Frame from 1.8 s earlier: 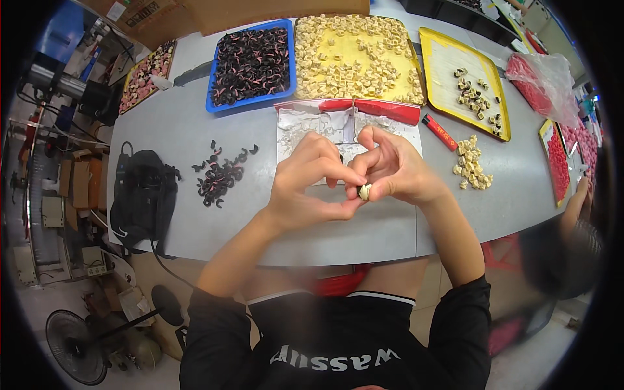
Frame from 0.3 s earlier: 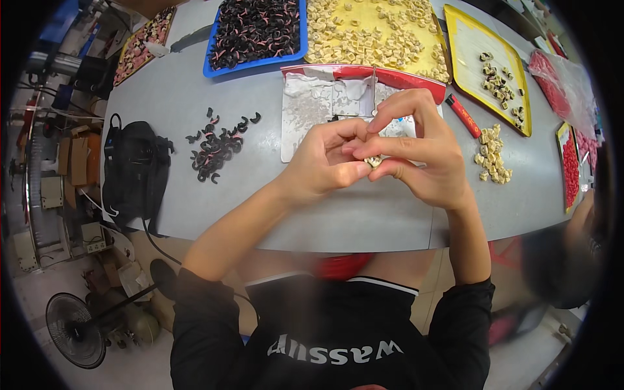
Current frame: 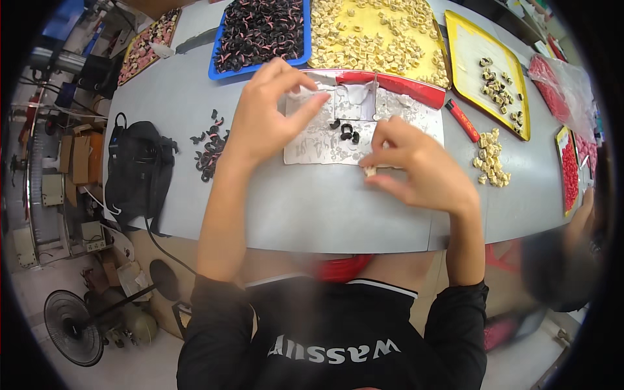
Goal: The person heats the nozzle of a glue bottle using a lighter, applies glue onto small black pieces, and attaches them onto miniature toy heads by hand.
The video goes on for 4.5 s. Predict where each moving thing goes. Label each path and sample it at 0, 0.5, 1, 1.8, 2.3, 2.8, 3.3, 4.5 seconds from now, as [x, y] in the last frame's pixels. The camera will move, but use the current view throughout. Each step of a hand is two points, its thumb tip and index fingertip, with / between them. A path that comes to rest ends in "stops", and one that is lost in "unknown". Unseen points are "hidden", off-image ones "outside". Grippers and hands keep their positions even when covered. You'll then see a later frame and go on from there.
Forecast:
white glue bottle with blue nozzle: hidden [416, 145] [448, 87] [434, 105] [432, 106] [438, 105] [442, 105] [472, 89]
cream miniature toy head: [371, 171] [368, 178] [365, 185] stops
left hand: [327, 107]/[314, 95] [336, 134]/[329, 127] [345, 120]/[351, 110] [383, 167]/[353, 147] [384, 170]/[352, 151] [384, 172]/[351, 152] [386, 176]/[354, 153] [376, 161]/[348, 145]
right hand: [379, 180]/[371, 164] [413, 162]/[432, 131] [451, 103]/[437, 88] [456, 90]/[428, 92] [449, 91]/[426, 98] [455, 92]/[430, 97] [460, 91]/[436, 98] [491, 79]/[469, 78]

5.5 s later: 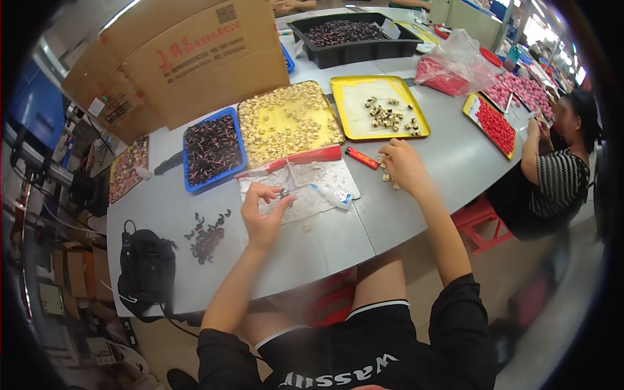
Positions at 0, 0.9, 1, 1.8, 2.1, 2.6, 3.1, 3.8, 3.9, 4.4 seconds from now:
cream miniature toy head: hidden [287, 187] [287, 188] [293, 203] [300, 211] [294, 205] [297, 207] [292, 206] [292, 207] [303, 197]
small black curved piece: [283, 193] [281, 196] [282, 196] [289, 205] [298, 213] hidden hidden hidden hidden hidden
left hand: [292, 197]/[273, 197] [290, 201]/[269, 202] [290, 201]/[269, 202] [301, 210]/[279, 203] [304, 217]/[293, 206] [304, 216]/[292, 202] [298, 216]/[298, 200] [290, 214]/[299, 195] [290, 213]/[299, 194] [280, 189]/[273, 185]
right hand: [387, 160]/[384, 153] [294, 188]/[290, 183] [294, 189]/[291, 183] [298, 202]/[297, 181] [304, 213]/[301, 184] [301, 200]/[303, 179] [304, 216]/[294, 203] [298, 208]/[289, 201] [298, 211]/[290, 201] [315, 201]/[308, 193]

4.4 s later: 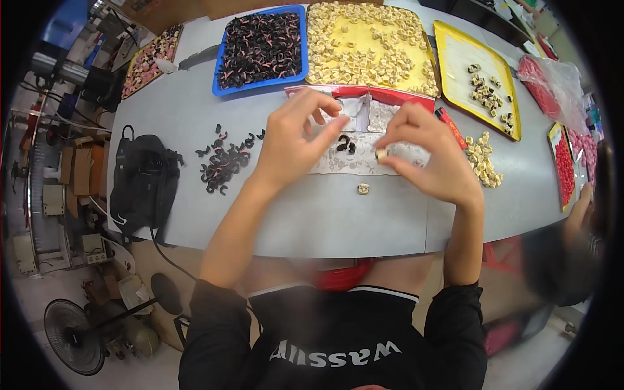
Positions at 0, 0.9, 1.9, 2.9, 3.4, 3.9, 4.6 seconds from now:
white glue bottle with blue nozzle: hidden [408, 161] [401, 93] [426, 107] [419, 110] [420, 111] [424, 108]
cream miniature toy head: [381, 154] [375, 182] stops
small black curved piece: hidden [347, 133] hidden [362, 153] hidden hidden [366, 159]
left hand: [348, 129]/[339, 119] [346, 141]/[345, 136] [351, 135]/[360, 132] [372, 170]/[361, 147] unknown
right hand: [391, 163]/[387, 150] [410, 185]/[423, 153] [422, 100]/[402, 84] [445, 92]/[421, 97] [431, 98]/[410, 103] [430, 98]/[412, 104] [435, 96]/[417, 101]

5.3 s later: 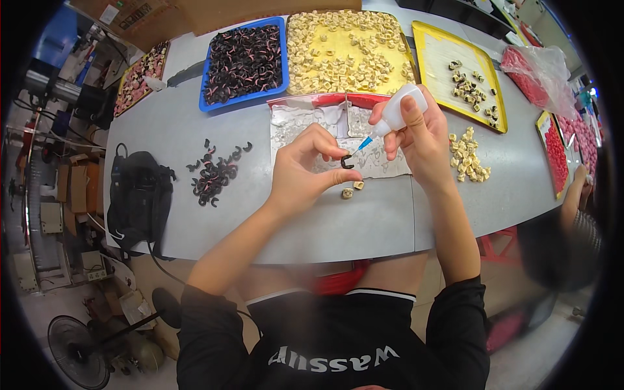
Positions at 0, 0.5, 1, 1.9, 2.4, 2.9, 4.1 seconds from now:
white glue bottle with blue nozzle: [401, 108] [405, 107] [404, 142] [399, 155] hidden hidden hidden
cream miniature toy head: hidden hidden hidden hidden [348, 106] [336, 121] [346, 161]
small black curved piece: [346, 162] [336, 149] [327, 138] [331, 136] [317, 124] [313, 128] [338, 163]
right hand: [410, 95]/[394, 101] [419, 92]/[400, 100] [400, 150]/[408, 133] [450, 118]/[444, 109] [353, 115]/[348, 100] [343, 127]/[340, 115] [348, 161]/[350, 129]

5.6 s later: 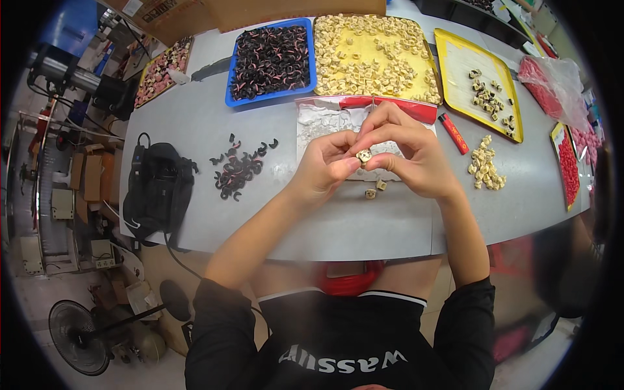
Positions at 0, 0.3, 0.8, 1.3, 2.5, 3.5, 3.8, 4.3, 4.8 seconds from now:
cream miniature toy head: [364, 156] [364, 159] [358, 160] [363, 154] [385, 178] [395, 190] stops
left hand: [358, 163]/[371, 146] [356, 166]/[373, 144] [352, 168]/[368, 148] [353, 161]/[366, 144] [357, 140]/[357, 136] [350, 141]/[341, 137] [346, 133]/[333, 136] [334, 128]/[320, 127] [335, 129]/[318, 128]
right hand: [371, 166]/[364, 153] [370, 168]/[364, 154] [364, 171]/[356, 158] [370, 164]/[359, 152] [389, 187]/[385, 175] [379, 153]/[384, 140] [368, 167]/[369, 155] [366, 171]/[365, 163] [362, 166]/[364, 157]

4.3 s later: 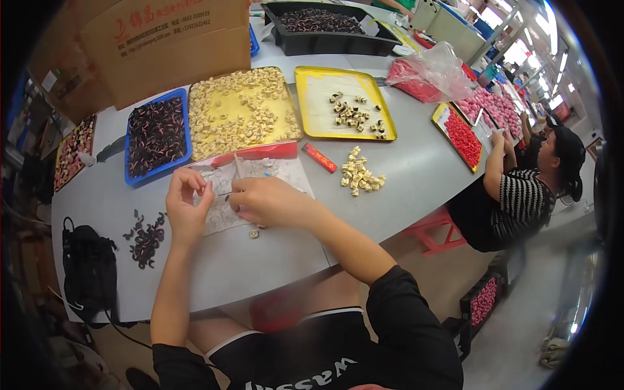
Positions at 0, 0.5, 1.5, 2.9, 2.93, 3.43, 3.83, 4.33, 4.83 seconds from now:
small black curved piece: [227, 197] [228, 197] [228, 197] [229, 175] [228, 175] [228, 179] hidden hidden hidden
left hand: [211, 186]/[198, 189] [211, 186]/[196, 190] [211, 187]/[194, 192] [225, 189]/[216, 188] [224, 188]/[215, 188] [221, 183]/[219, 168] [209, 182]/[216, 172] [214, 181]/[215, 170] [214, 174]/[216, 164]
right hand: [246, 215]/[244, 208] [241, 212]/[240, 204] [238, 201]/[238, 193] [241, 184]/[235, 176] [242, 184]/[235, 175] [240, 186]/[235, 179] [301, 275]/[307, 281] outside unknown

